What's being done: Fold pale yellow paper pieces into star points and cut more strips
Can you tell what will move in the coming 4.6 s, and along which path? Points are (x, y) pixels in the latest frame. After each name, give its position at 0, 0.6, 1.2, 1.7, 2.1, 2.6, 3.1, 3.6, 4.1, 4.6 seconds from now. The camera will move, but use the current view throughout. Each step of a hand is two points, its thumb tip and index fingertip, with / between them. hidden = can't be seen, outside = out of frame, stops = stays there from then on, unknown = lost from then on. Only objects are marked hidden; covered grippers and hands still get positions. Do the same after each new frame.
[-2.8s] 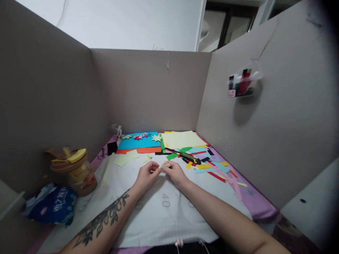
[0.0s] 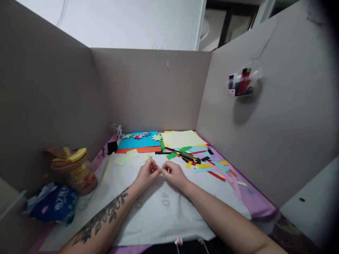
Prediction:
left hand: (160, 170)/(155, 167) (159, 169)/(155, 169) (156, 168)/(156, 166) (156, 169)/(160, 166) (158, 167)/(157, 171) stops
right hand: (163, 170)/(163, 172) (163, 167)/(163, 171) (164, 170)/(159, 162) (165, 168)/(160, 165) (165, 162)/(166, 165) (162, 167)/(164, 165) (163, 168)/(163, 169) (163, 170)/(163, 172) (164, 168)/(162, 168) (162, 170)/(163, 173)

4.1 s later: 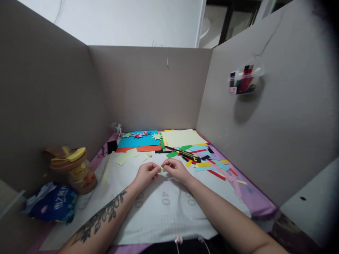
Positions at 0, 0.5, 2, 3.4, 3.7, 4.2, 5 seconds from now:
small folded pale yellow paper piece: (162, 169) (160, 172) (155, 169) (154, 156) stops
pale yellow paper square: (131, 154) (131, 154) (131, 154) (131, 154) (131, 154) (130, 154) (158, 167)
left hand: (161, 168)/(159, 172) (160, 168)/(159, 172) (161, 173)/(159, 165) (159, 180)/(163, 178) (147, 166)/(151, 165) (132, 162)/(139, 155) (154, 167)/(154, 163)
right hand: (164, 167)/(162, 167) (162, 169)/(162, 172) (161, 170)/(163, 172) (154, 160)/(154, 157) (150, 164)/(146, 158) (151, 163)/(148, 154) (165, 164)/(163, 158)

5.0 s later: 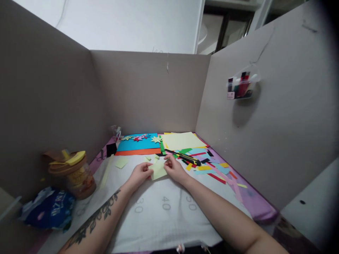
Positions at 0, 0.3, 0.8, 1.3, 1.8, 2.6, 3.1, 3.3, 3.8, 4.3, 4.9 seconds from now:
right hand: (166, 167)/(164, 161) (169, 170)/(163, 168) (167, 172)/(162, 173) (164, 172)/(160, 175) (161, 171)/(161, 170) (161, 168)/(163, 168) (161, 167)/(165, 169) (161, 167)/(165, 169) (162, 168)/(165, 169) (161, 167)/(164, 165) (163, 166)/(165, 168)

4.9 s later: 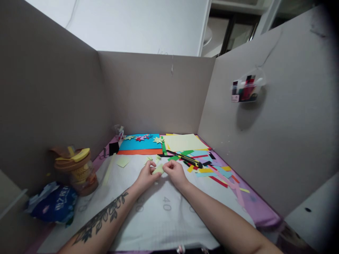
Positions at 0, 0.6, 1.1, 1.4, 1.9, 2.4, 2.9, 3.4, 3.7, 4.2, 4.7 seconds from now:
right hand: (164, 167)/(166, 169) (164, 167)/(166, 169) (164, 166)/(166, 167) (161, 170)/(165, 166) (167, 165)/(169, 161) (163, 166)/(165, 169) (159, 170)/(161, 169) (163, 164)/(165, 167) (168, 162)/(168, 162) (166, 166)/(166, 164) (165, 170)/(163, 168)

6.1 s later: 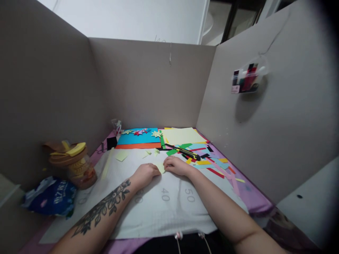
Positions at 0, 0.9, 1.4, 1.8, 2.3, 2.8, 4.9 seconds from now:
left hand: (157, 176)/(161, 179) (155, 173)/(162, 175) (158, 175)/(160, 178) (159, 177)/(161, 182) (150, 170)/(158, 171) (156, 172)/(158, 175) unknown
right hand: (166, 169)/(165, 171) (163, 166)/(163, 168) (163, 167)/(163, 169) (165, 164)/(166, 162) (168, 169)/(162, 172) (167, 173)/(161, 175) (165, 162)/(167, 160)

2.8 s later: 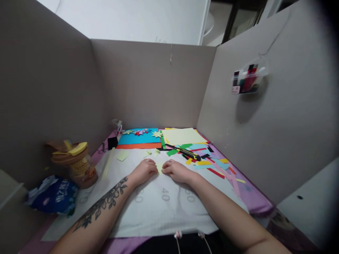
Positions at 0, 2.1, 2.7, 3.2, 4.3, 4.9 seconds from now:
right hand: (167, 173)/(161, 176) (166, 162)/(167, 160) (170, 167)/(166, 168) (168, 173)/(160, 174) (163, 166)/(162, 167) (163, 165)/(162, 167)

